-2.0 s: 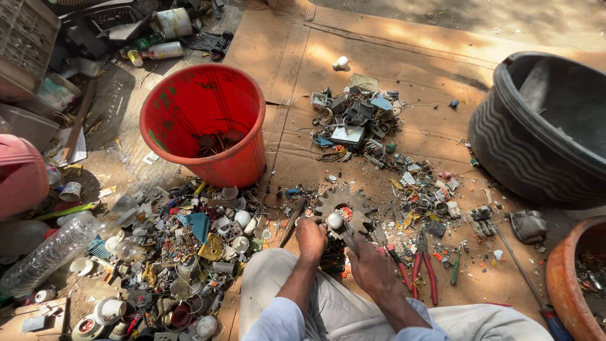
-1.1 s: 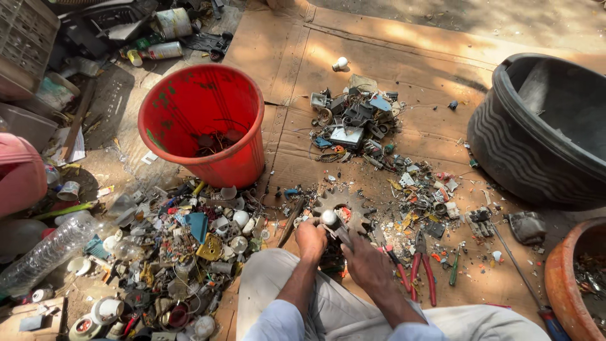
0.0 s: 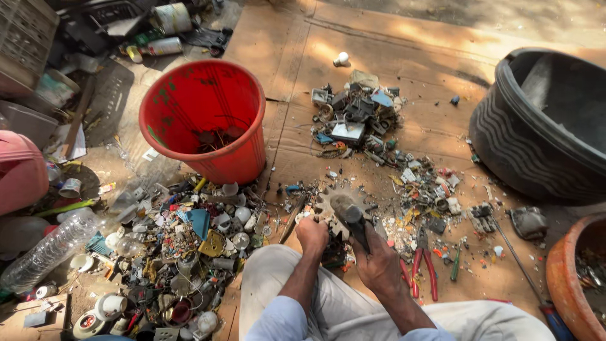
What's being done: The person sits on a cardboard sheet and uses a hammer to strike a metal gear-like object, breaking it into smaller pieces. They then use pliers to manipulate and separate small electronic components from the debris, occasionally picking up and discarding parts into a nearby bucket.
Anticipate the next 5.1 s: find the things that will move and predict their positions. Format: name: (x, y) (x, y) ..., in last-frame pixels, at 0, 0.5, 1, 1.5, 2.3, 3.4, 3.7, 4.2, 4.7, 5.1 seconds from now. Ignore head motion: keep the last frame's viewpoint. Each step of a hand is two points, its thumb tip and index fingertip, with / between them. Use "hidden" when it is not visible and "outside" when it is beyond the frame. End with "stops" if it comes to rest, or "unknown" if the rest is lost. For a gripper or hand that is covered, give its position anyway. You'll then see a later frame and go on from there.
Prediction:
metal-handled hammer: (358, 230) (374, 260) (371, 273) (361, 283) stops
pliers with red and black handles: (401, 261) (401, 261) (401, 261) (392, 251) (364, 277) (344, 269) (342, 280) (353, 284) (351, 274) (356, 270)
small dark electronic part: (318, 219) (320, 215) (329, 230) (338, 241) (334, 228) (326, 239) (326, 239) (335, 238) (340, 237) (345, 236)
left hand: (323, 221)/(320, 216) (321, 216)/(320, 215) (329, 229)/(333, 226) (339, 239)/(342, 237) (333, 230)/(331, 224) (316, 232)/(328, 230) (327, 226)/(329, 234) (327, 231)/(331, 245) (340, 242)/(340, 242) (342, 244)/(343, 236)
right hand: (353, 241)/(365, 221) (362, 255)/(366, 258) (362, 272)/(373, 280) (397, 262)/(402, 253) (362, 299)/(354, 277) (346, 290)/(350, 287) (346, 306)/(341, 301) (362, 317)/(358, 305) (352, 306)/(349, 295) (358, 303)/(351, 291)

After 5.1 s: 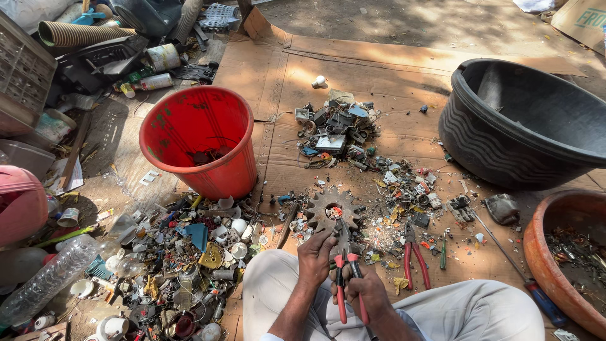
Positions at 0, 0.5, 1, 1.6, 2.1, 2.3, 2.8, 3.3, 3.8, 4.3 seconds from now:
pliers with red and black handles: (347, 260) (388, 235) (340, 245) (377, 264) (348, 266) (342, 260) (376, 253) (368, 268) stops
small dark electronic part: (334, 232) (331, 233) (327, 233) (373, 214) hidden hidden hidden hidden hidden hidden
small black electronic component: hidden hidden hidden hidden hidden hidden hidden hidden (415, 187) (359, 227)
left hand: (332, 239)/(332, 232) (341, 263)/(343, 278) (328, 238)/(334, 234) (374, 218)/(370, 213) (452, 222)/(446, 213) (348, 215)/(346, 211) (336, 210)/(334, 203) (332, 207)/(332, 203) (330, 206)/(330, 203) (352, 229)/(355, 222)
right hand: (352, 291)/(344, 280) (380, 251)/(377, 252) (356, 267)/(347, 242) (389, 270)/(389, 268) (376, 272)/(376, 271) (367, 277)/(368, 275) (382, 252)/(385, 253) (392, 215)/(399, 211) (408, 189)/(413, 187) (360, 229)/(361, 223)

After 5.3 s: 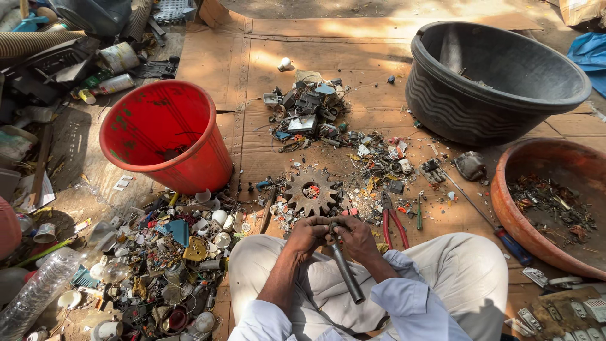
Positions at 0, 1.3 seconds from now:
small black electronic component: (331, 225) (309, 208)
left hand: (325, 226)/(330, 221) (308, 209)/(306, 201)
right hand: (337, 228)/(334, 219) (344, 253)/(341, 241)

